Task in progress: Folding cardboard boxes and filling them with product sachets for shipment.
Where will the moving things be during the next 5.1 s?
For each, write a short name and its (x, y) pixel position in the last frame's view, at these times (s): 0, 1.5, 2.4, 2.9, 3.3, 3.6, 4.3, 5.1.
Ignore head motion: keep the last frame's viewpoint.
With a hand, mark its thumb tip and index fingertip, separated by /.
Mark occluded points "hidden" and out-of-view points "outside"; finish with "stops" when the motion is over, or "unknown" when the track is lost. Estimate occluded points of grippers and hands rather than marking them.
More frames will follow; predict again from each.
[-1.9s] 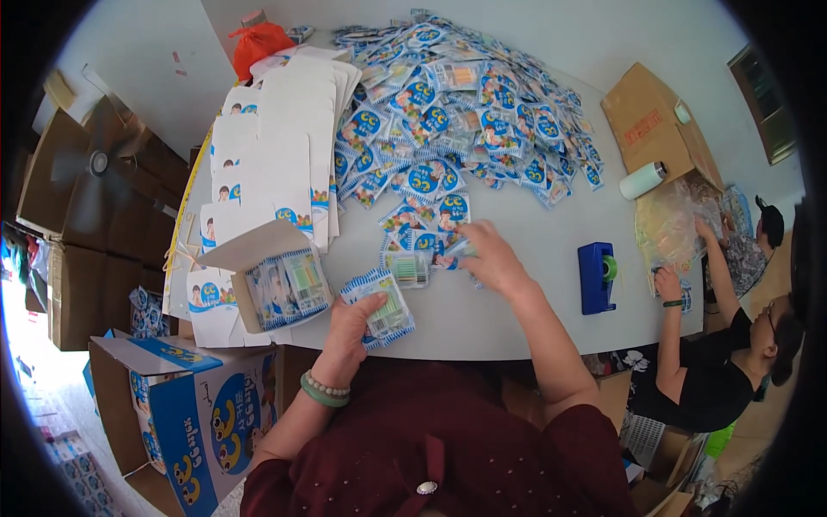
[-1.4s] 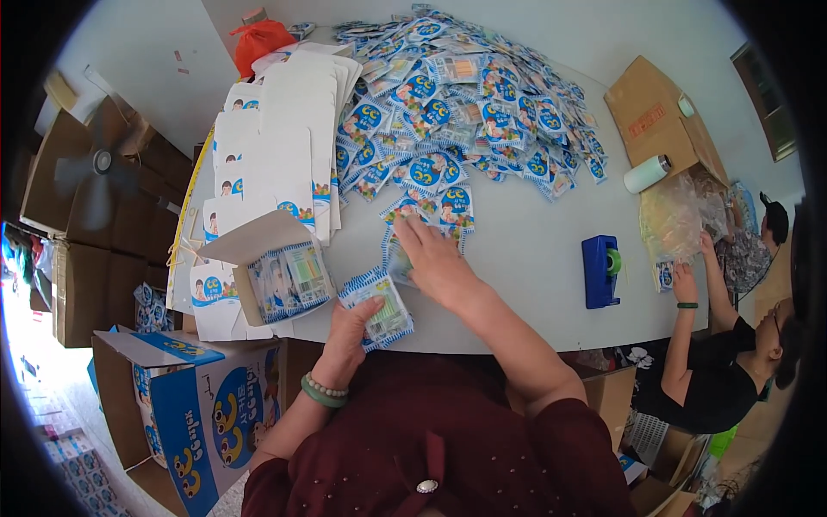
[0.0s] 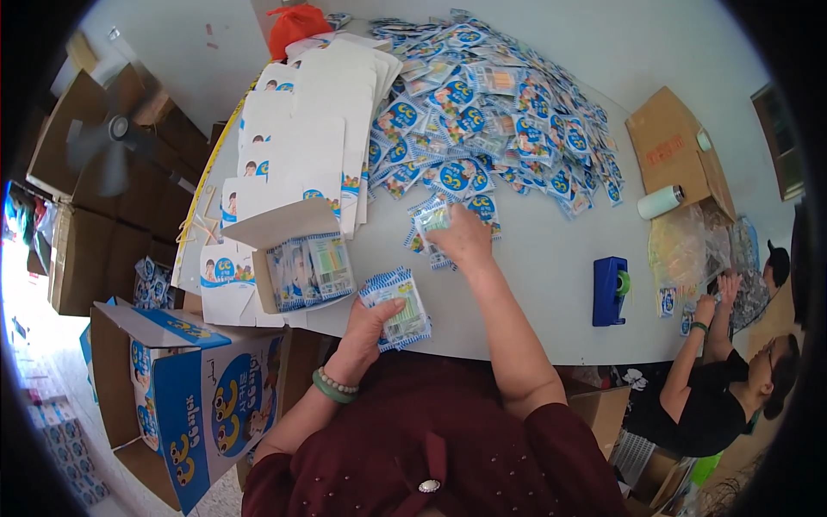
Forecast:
white and blue printed product box: (298, 265) (298, 265) (298, 265) (296, 262) (298, 258) (300, 266) (368, 291) (373, 289)
stack of blue sachets: (397, 309) (421, 287) (288, 259) (296, 264) (297, 259) (301, 270) (366, 297) (372, 314)
left hand: (400, 304)/(397, 284) (427, 324)/(406, 257) (299, 269)/(269, 250) (309, 270)/(262, 250) (305, 272)/(301, 249) (242, 267)/(245, 256) (338, 276)/(333, 248) (339, 299)/(318, 260)
right hand: (433, 235)/(451, 217) (433, 317)/(434, 259) (350, 272)/(351, 235) (340, 281)/(335, 250) (337, 273)/(329, 264) (359, 240)/(355, 220) (396, 277)/(385, 249) (397, 279)/(384, 267)

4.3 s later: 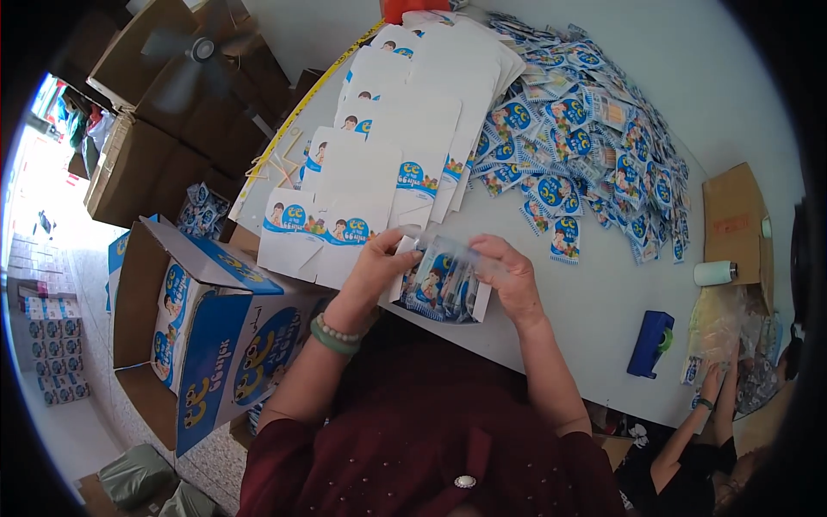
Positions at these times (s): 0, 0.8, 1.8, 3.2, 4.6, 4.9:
stack of blue sachets: (439, 284) (441, 303) hidden hidden hidden hidden
left hand: (418, 256)/(419, 226) (414, 280)/(402, 234) (395, 303)/(395, 260) (409, 296)/(426, 260) (415, 311)/(437, 286) (412, 309)/(434, 286)
right hand: (477, 273)/(475, 243) (476, 275)/(469, 261) (496, 300)/(475, 276) (469, 311)/(458, 293) (458, 316)/(452, 293) (460, 320)/(453, 299)

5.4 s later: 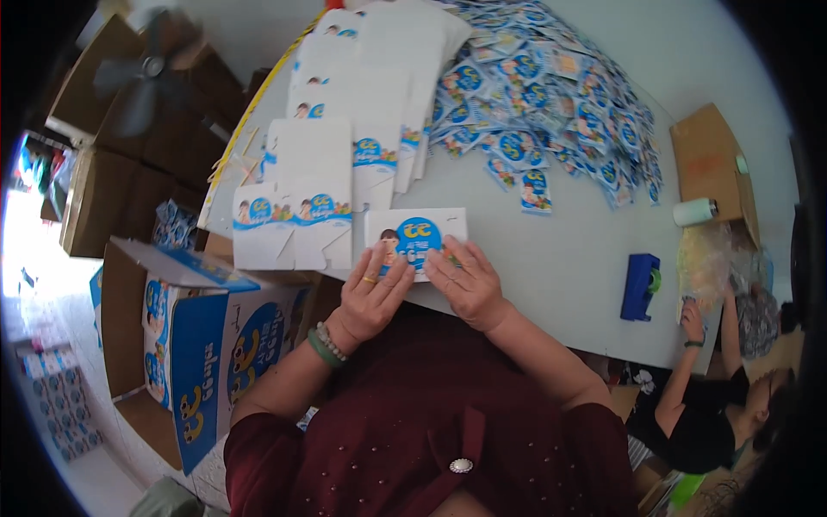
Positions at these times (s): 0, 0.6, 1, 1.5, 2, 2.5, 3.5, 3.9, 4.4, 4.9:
white and blue printed product box: (415, 243) (411, 231) (415, 227) (420, 226) (411, 226) (423, 220) (448, 200) (451, 239) (123, 358) (191, 317)
left hand: (399, 287)/(409, 269) (405, 271)/(407, 225) (410, 259)/(411, 221) (415, 259)/(411, 222) (405, 263)/(407, 229) (435, 258)/(430, 230) (458, 238)/(452, 188) (420, 329)/(402, 230) (132, 369)/(94, 324) (203, 354)/(172, 281)
right hand: (444, 277)/(430, 267) (638, 295)/(646, 293) (636, 306)/(632, 306) (635, 318)/(636, 312) (621, 323)/(622, 321) (454, 261)/(454, 271) (482, 226)/(490, 199) (509, 228)/(503, 204) stops

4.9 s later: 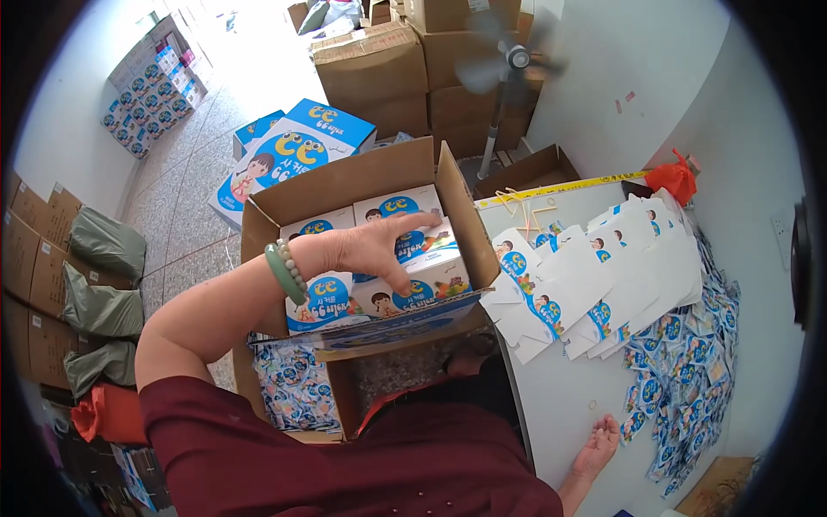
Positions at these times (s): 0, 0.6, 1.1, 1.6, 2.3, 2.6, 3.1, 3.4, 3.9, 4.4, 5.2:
white and blue printed product box: (424, 262) (420, 258) (385, 306) hidden hidden hidden hidden hidden hidden hidden hidden
black waist bag: hidden hidden (315, 493) (315, 493) (320, 499) (335, 503) (340, 498) (338, 500) (338, 502) (343, 504) (327, 495)
left hand: (406, 297)/(435, 222) (400, 282)/(423, 256) (192, 299)/(202, 276) (349, 455)/(348, 447) (318, 477)/(317, 472) (320, 515)/(322, 515) (322, 499)/(320, 502) (314, 500)/(312, 501) (301, 487)/(300, 472) (310, 483)/(302, 475) (287, 466)/(293, 466)
right hand: (599, 433)/(609, 418) (597, 431)/(608, 415) (582, 413)/(584, 401) (545, 349)/(545, 318) (552, 339)/(544, 316) (551, 334)/(542, 312) (561, 335)/(547, 310) stops

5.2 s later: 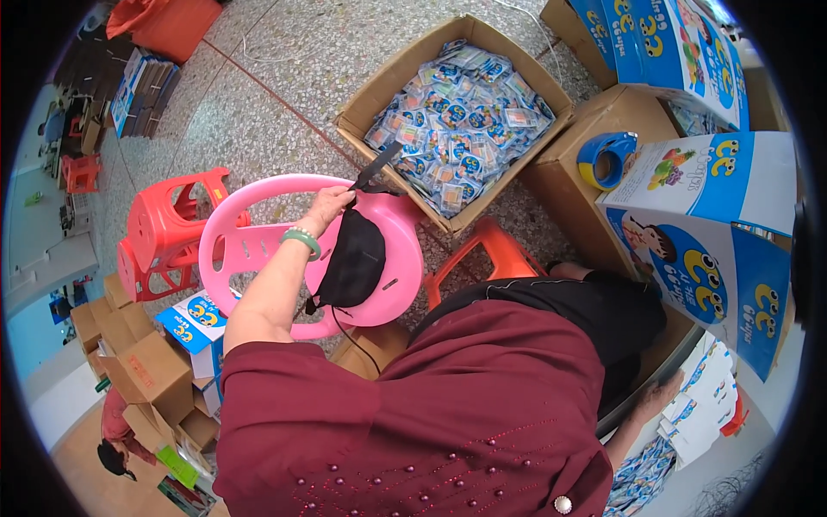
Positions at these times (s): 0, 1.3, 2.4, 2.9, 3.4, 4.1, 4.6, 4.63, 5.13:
black waist bag: (353, 261) (356, 260) (353, 264) (333, 263) (335, 259) (340, 255) stops
left hand: (352, 194)/(356, 199) (358, 215)/(360, 208) (339, 203)/(333, 205) (307, 217)/(308, 213) (314, 220)/(315, 207) (288, 274)/(285, 274) (317, 306)/(305, 287) (318, 306)/(307, 286) (338, 308)/(335, 308)

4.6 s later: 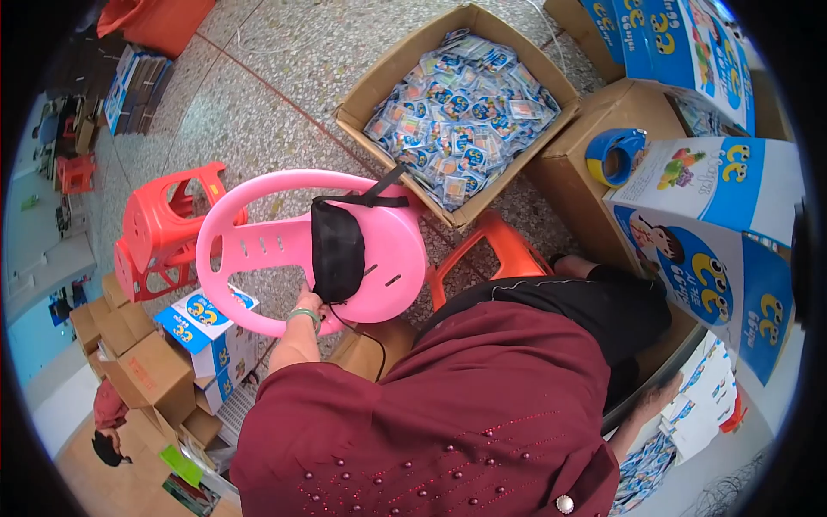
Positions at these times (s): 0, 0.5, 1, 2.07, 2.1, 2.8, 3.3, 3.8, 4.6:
left hand: (317, 302)/(305, 281) (337, 304)/(335, 304) (330, 304)/(321, 304) (425, 231)/(427, 212) (425, 233)/(428, 214) (464, 172)/(467, 152) (465, 139)/(462, 125) (411, 200)/(401, 209) (379, 172)/(379, 178)
right hand: (660, 393)/(679, 372) (655, 398)/(675, 380) (653, 390)/(672, 373) (657, 364)/(662, 352) (657, 364)/(662, 352) (655, 364)/(658, 355) (650, 374)/(652, 365) (655, 377)/(674, 368) (582, 195)/(574, 186)

